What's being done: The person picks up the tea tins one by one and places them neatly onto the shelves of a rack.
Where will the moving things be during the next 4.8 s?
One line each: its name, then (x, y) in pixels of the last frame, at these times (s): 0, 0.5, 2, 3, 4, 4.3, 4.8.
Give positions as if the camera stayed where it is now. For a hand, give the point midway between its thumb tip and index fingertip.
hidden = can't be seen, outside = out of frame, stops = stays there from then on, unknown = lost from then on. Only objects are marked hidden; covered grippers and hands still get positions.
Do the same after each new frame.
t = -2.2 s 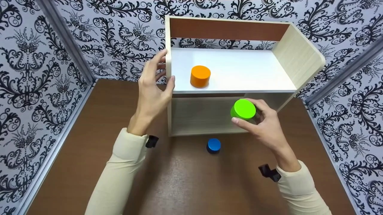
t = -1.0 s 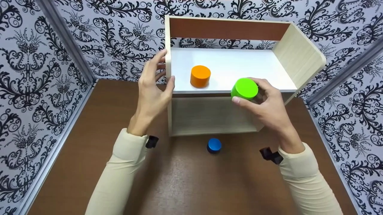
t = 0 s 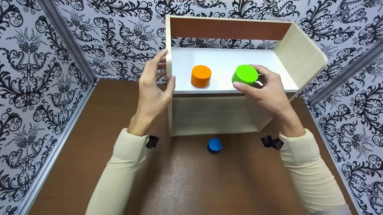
green tea tin: (245, 76) (242, 75) (236, 76) stops
right hand: (240, 77) (236, 76) (231, 78) (232, 77) (232, 78) (233, 79) (239, 80)

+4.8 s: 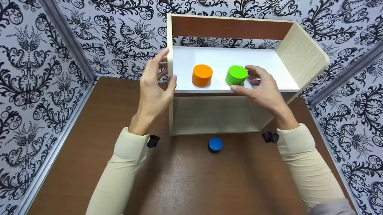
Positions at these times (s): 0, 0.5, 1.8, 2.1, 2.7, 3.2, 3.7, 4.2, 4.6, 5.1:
right hand: (240, 79) (245, 82) (255, 99) (254, 109) (248, 121) (242, 129) (238, 135) (233, 139) (228, 142) (224, 144)

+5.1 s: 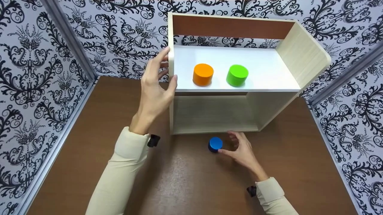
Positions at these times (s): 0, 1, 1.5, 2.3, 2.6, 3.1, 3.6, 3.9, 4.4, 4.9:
blue tea tin: (215, 145) (215, 145) (216, 144) (215, 144) (216, 144) (220, 143) (223, 141) (225, 140) (230, 138) (234, 134)
right hand: (224, 143) (218, 144) (217, 144) (214, 145) (214, 146) (218, 145) (221, 143) (223, 141) (227, 139) (231, 136)

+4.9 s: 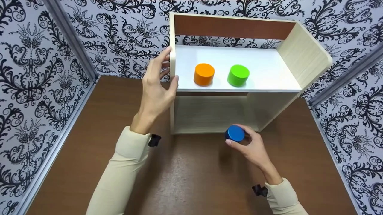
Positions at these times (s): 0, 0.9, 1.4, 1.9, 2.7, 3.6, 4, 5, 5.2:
blue tea tin: (235, 134) (241, 130) (247, 126) (253, 122) (263, 111) (273, 95) (277, 86) (272, 75) (271, 74)
right hand: (232, 136) (238, 132) (244, 128) (251, 123) (260, 111) (269, 95) (274, 85) (270, 75) (268, 74)

